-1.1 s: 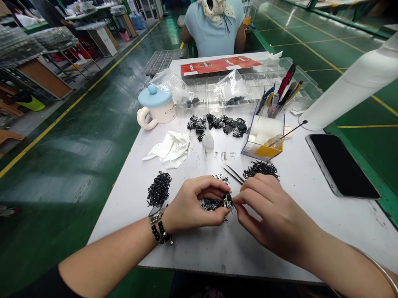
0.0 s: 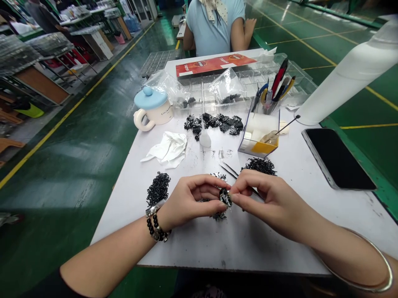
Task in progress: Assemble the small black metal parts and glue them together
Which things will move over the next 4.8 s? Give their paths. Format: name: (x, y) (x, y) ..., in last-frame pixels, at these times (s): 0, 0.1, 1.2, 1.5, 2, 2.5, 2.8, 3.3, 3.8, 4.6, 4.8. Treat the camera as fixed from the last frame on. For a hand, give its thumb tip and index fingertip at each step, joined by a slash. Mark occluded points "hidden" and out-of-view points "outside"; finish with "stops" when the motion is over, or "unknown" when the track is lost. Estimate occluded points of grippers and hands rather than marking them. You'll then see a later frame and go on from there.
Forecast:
black and silver metal assembly: (225, 197) (225, 196) (225, 195) (225, 195) (224, 196) (222, 196) (222, 196) (222, 197) (221, 196) (221, 185) (220, 184)
left hand: (225, 210)/(228, 188) (224, 208)/(227, 186) (223, 198)/(224, 184) (223, 199)/(224, 184) (225, 208)/(224, 186) (223, 212)/(223, 188) (223, 211)/(224, 188) (226, 212)/(224, 188) (225, 210)/(223, 187) (217, 191)/(223, 175) (216, 188)/(219, 175)
right hand: (235, 195)/(235, 203) (232, 195)/(234, 202) (229, 191)/(234, 200) (229, 191)/(232, 199) (227, 194)/(232, 199) (228, 199)/(229, 201) (229, 195)/(227, 199) (232, 197)/(228, 199) (238, 202)/(225, 199) (235, 204)/(224, 193) (229, 202)/(221, 191)

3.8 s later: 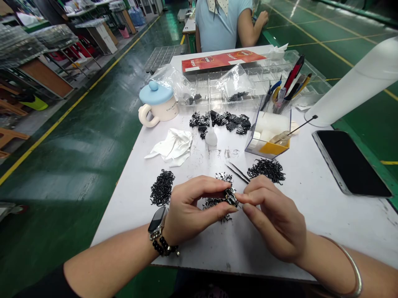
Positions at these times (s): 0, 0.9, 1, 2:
black and silver metal assembly: (231, 198) (230, 186) (229, 184) (226, 189)
left hand: (234, 213)/(234, 189) (226, 192)/(233, 175) (224, 189)/(228, 175) (222, 197)/(227, 176)
right hand: (249, 205)/(236, 201) (245, 206)/(234, 195) (238, 204)/(231, 192) (308, 139)/(332, 105)

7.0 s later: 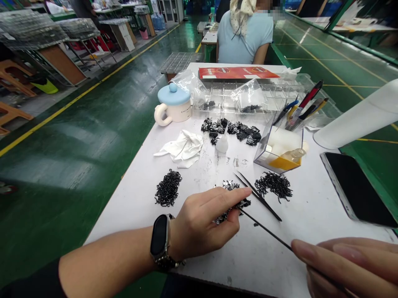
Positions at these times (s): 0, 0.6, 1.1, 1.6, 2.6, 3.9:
black and silver metal assembly: (239, 204) (239, 201) (243, 204) (245, 205) (245, 207) (248, 204)
left hand: (232, 210)/(250, 193) (233, 207)/(248, 187) (244, 207)/(243, 183) (246, 208)/(244, 187) (245, 205)/(244, 192) (246, 208)/(235, 197)

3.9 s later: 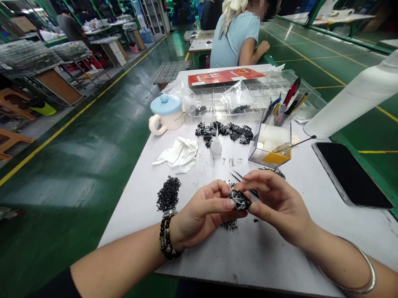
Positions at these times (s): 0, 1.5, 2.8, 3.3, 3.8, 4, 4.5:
black and silver metal assembly: (240, 200) (249, 268) (242, 214) (246, 219) (248, 224) (249, 230) (253, 235)
small black metal hook part: hidden hidden (258, 204) (253, 211) (254, 216) hidden hidden
left hand: (237, 204)/(228, 196) (250, 284)/(246, 267) (244, 225)/(241, 204) (244, 224)/(248, 207) (247, 227)/(252, 210) (247, 234)/(254, 216) (248, 248)/(254, 226)
right hand: (247, 206)/(248, 179) (177, 186)/(180, 188) (262, 210)/(270, 206) (253, 216)/(257, 215) (264, 214)/(257, 217) (268, 218)/(258, 222) (257, 235)/(256, 227)

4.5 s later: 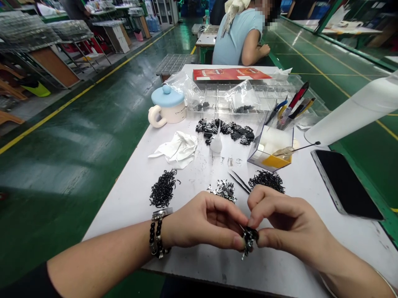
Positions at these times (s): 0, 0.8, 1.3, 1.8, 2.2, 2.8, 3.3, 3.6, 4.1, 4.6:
black and silver metal assembly: (249, 238) (249, 245) (246, 237) (245, 222) (244, 219) (245, 221) (242, 220) (242, 221) (243, 224) (240, 221)
left hand: (243, 251)/(251, 229) (244, 258)/(249, 238) (243, 243)/(247, 226) (245, 225)/(243, 211) (244, 224)/(243, 208) (245, 226)/(246, 210) (244, 225)/(243, 210) (245, 227)/(243, 211) (245, 226)/(246, 213) (245, 224)/(243, 213)
right hand: (253, 238)/(253, 230) (251, 247)/(247, 240) (254, 230)/(246, 223) (259, 210)/(252, 207) (260, 212)/(252, 209) (256, 210)/(255, 211) (256, 211)/(255, 214) (254, 212)/(254, 218) stops

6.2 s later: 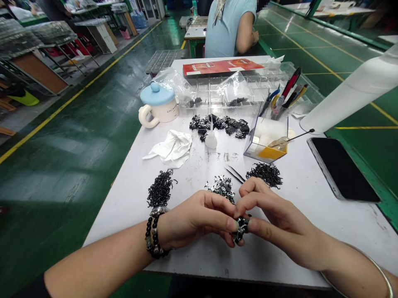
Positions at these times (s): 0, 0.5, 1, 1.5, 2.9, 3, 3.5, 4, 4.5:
black and silver metal assembly: (241, 228) (244, 226) (224, 188) (227, 194) (238, 203) (238, 203) (237, 203) stops
small black metal hook part: hidden hidden hidden (274, 185) (248, 209) (250, 207) (247, 209) (245, 206) (244, 207)
left hand: (240, 229)/(241, 223) (238, 222)/(251, 218) (219, 185)/(232, 184) (224, 195)/(229, 186) (240, 208)/(238, 194) (239, 208)/(238, 195) (239, 208)/(238, 195) (237, 205)/(238, 193) (237, 205)/(238, 193)
right hand: (247, 219)/(237, 218) (265, 209)/(247, 205) (271, 187)/(271, 187) (275, 184)/(278, 186) (254, 205)/(252, 210) (256, 203)/(254, 209) (253, 205)/(251, 210) (250, 206)/(248, 209) (248, 207)/(245, 208)

